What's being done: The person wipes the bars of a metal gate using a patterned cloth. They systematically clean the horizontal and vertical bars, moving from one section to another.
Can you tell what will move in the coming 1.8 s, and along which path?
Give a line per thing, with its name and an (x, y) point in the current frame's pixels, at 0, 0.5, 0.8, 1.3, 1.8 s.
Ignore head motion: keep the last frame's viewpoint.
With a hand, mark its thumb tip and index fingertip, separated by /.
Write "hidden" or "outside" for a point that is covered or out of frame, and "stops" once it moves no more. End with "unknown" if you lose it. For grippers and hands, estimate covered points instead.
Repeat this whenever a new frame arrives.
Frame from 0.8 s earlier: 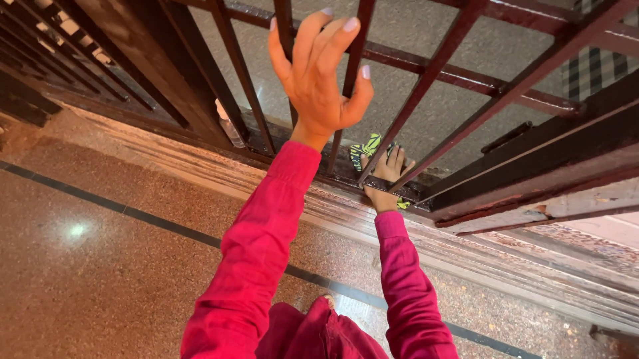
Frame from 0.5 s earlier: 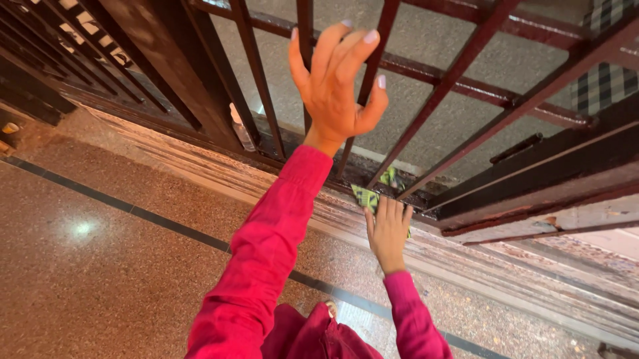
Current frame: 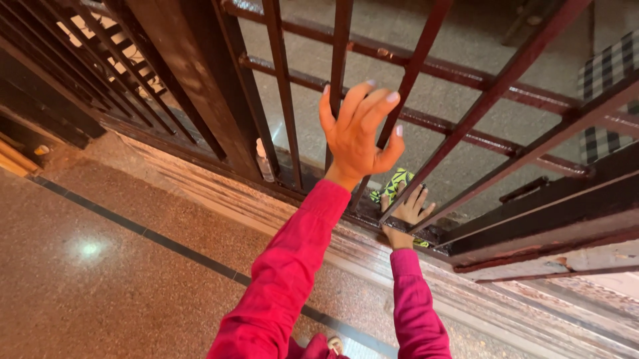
green and black patterned cloth: (397, 189) (371, 216) (317, 186) (295, 179) (413, 223)
left hand: (397, 122)/(391, 94) (396, 125)/(391, 97) (396, 124)/(392, 99) (397, 129)/(394, 104) (392, 161)/(392, 132)
right hand: (384, 198)/(405, 185) (346, 239)/(360, 220) (296, 221)/(304, 202) (289, 218)/(299, 204) (384, 246)/(406, 237)

